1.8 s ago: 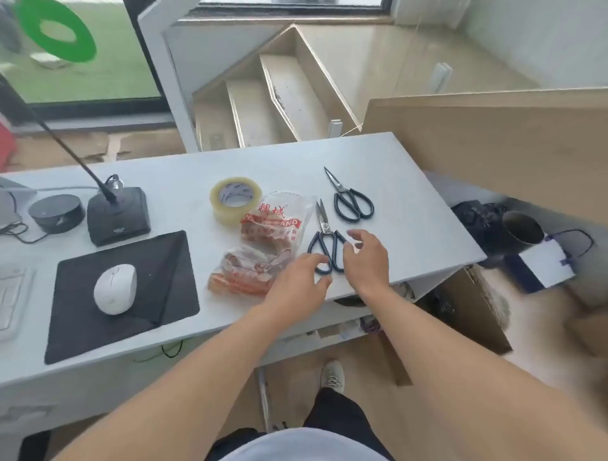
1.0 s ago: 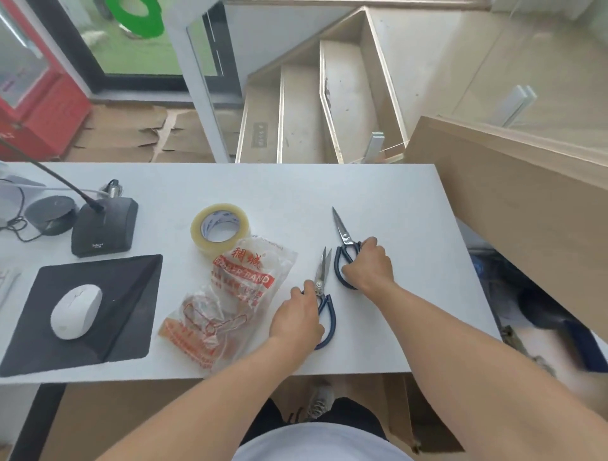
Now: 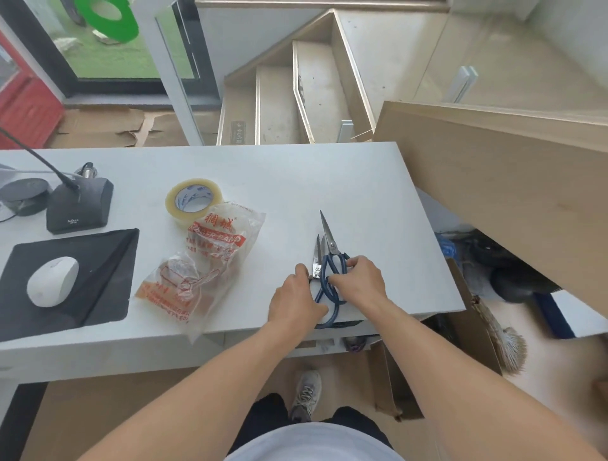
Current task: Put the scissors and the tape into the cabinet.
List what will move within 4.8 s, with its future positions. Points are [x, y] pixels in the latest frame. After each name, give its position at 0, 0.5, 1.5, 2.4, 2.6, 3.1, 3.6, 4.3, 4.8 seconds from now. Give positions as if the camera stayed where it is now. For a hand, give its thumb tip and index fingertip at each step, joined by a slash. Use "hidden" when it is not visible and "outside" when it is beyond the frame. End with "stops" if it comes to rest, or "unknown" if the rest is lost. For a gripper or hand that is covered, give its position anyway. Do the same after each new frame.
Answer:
blue-handled scissors: [316, 278] [282, 401] [270, 349] [253, 288] [252, 292] [237, 303] stops
blue-handled scissors: [333, 257] [302, 364] [296, 344] [271, 305] [258, 297] [246, 303] stops
left hand: [320, 306]/[307, 281] [281, 415]/[270, 391] [265, 361]/[261, 352] [247, 295]/[242, 289] [250, 294]/[245, 290] [241, 325]/[229, 307] [248, 326]/[235, 303] [248, 344]/[234, 317] [210, 398]/[207, 377]
right hand: [332, 278]/[345, 266] [308, 376]/[320, 352] [303, 348]/[309, 333] [279, 300]/[284, 295] [266, 290]/[272, 285] [254, 291]/[252, 285] [261, 293]/[259, 289] [259, 317]/[261, 309] [226, 380]/[229, 358]

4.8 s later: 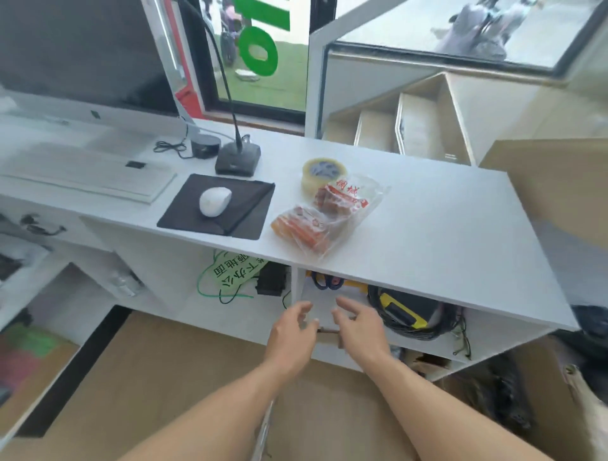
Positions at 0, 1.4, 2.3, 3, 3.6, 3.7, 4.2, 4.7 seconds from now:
plastic bag of rubber bands: [326, 215] [325, 213] [329, 344] [356, 305] [353, 263] [355, 261] [357, 261] [359, 286]
left hand: [316, 317]/[314, 303] [329, 233]/[315, 220] [311, 352]/[302, 345] [336, 338]/[338, 320] [342, 304]/[338, 284] [343, 307]/[337, 286] [351, 315]/[341, 293] [346, 337]/[329, 310]
right hand: [333, 306]/[335, 294] [348, 211]/[352, 209] [360, 348]/[347, 336] [371, 315]/[373, 305] [373, 262]/[376, 253] [371, 255]/[373, 246] [354, 281]/[360, 266] [346, 330]/[351, 303]

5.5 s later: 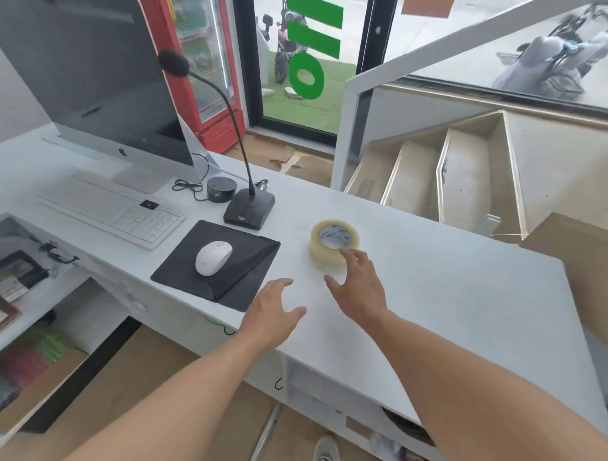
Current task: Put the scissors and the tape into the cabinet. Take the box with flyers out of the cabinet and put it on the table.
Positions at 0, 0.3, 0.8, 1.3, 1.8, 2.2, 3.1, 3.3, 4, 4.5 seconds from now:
roll of clear packing tape: [334, 241] [332, 242] [335, 252] [316, 337] outside [358, 451] [415, 372] [416, 366] [407, 424] hidden
left hand: [303, 303]/[291, 276] [325, 265]/[312, 241] [325, 279]/[316, 253] [306, 369]/[281, 314] outside/[274, 439] outside/[334, 423] [374, 409]/[377, 375] [369, 416]/[368, 382] outside outside
right hand: [328, 275]/[343, 249] [328, 254]/[342, 235] [330, 269]/[342, 263] [299, 375]/[320, 363] outside outside/[359, 458] [403, 385]/[418, 376] [405, 384]/[426, 369] outside/[280, 458] outside

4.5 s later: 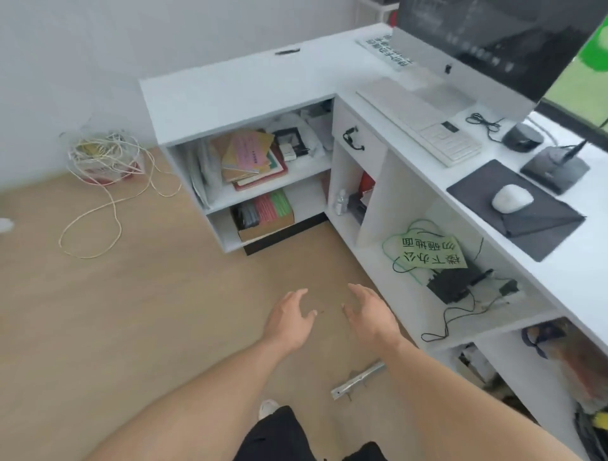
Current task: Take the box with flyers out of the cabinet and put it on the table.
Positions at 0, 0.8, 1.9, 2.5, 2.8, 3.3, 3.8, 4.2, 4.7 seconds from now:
cardboard box of colored flyers: [263, 215] [263, 215] [263, 215] [262, 215] [265, 219] [267, 219] [267, 220] [273, 228] [286, 236]
left hand: [314, 309]/[306, 288] [268, 217]/[255, 212] [260, 229]/[252, 219] [252, 230]/[255, 231] [259, 245]/[263, 241] [239, 234]/[235, 231] [241, 234]/[238, 235] [243, 244]/[243, 243] [241, 253]/[241, 235]
right hand: [346, 305]/[351, 281] [297, 212]/[294, 201] [278, 218]/[281, 208] [290, 215]/[289, 211] [296, 220]/[296, 216] [297, 209]/[295, 210] [295, 208]/[296, 209] [302, 218]/[303, 221] [327, 227]/[326, 224]

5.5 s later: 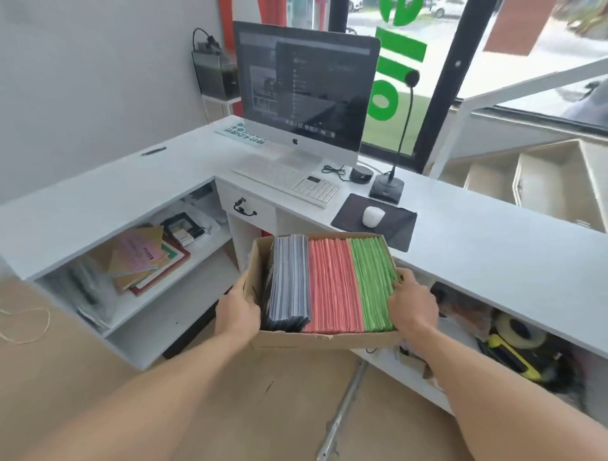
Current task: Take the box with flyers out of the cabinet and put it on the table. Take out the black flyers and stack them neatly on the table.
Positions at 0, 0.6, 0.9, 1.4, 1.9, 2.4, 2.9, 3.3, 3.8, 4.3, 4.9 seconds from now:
cardboard box of colored flyers: [325, 288] [527, 315] [540, 269] [523, 239] [512, 224] [506, 230] [491, 230] [466, 225] [469, 220] [475, 214] [475, 214]
left hand: [248, 296]/[245, 266] [423, 285]/[429, 258] [450, 246]/[457, 225] [456, 229]/[458, 210] [462, 190]/[454, 184] [461, 190]/[460, 197] [460, 194]/[442, 201] [436, 188]/[435, 189] [470, 190]/[457, 180] [464, 189]/[458, 178] [463, 186]/[458, 175]
right hand: [404, 290]/[397, 271] outside outside [601, 249]/[588, 242] [565, 210]/[542, 200] [567, 232]/[570, 241] [549, 216]/[544, 209] [528, 210]/[523, 204] [515, 199]/[530, 192] [484, 199]/[482, 192] [476, 221]/[475, 220]

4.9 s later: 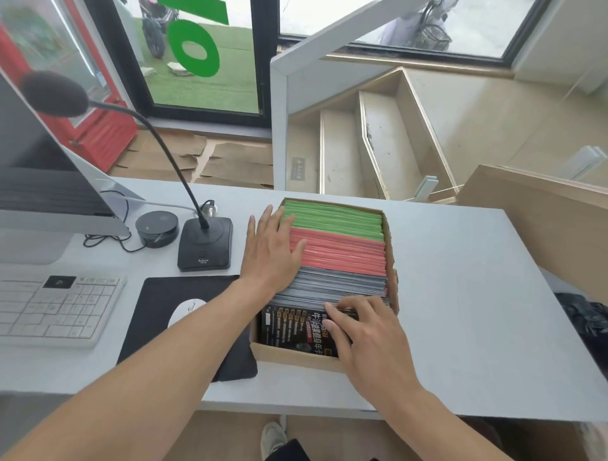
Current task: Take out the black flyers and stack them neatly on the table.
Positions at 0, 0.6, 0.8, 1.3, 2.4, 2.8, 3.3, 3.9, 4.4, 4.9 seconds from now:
stack of black flyers: [304, 330] [316, 331] [323, 325] [323, 327] [321, 341] [399, 277] [471, 291] [473, 320] [461, 306] [455, 303]
left hand: [302, 236]/[291, 213] [311, 309]/[309, 286] [320, 315]/[311, 287] [318, 332]/[308, 293] [329, 353]/[313, 338] [423, 272]/[416, 265] [468, 293]/[471, 275] [491, 313]/[471, 292] [473, 297]/[490, 275] [456, 291]/[451, 282]
right hand: [332, 319]/[332, 306] [345, 347]/[333, 329] [362, 325]/[354, 306] [363, 343]/[354, 324] [362, 351]/[354, 342] [471, 267]/[491, 224] [523, 293]/[518, 275] [524, 314]/[517, 295] [503, 297]/[505, 293] [494, 285]/[488, 277]

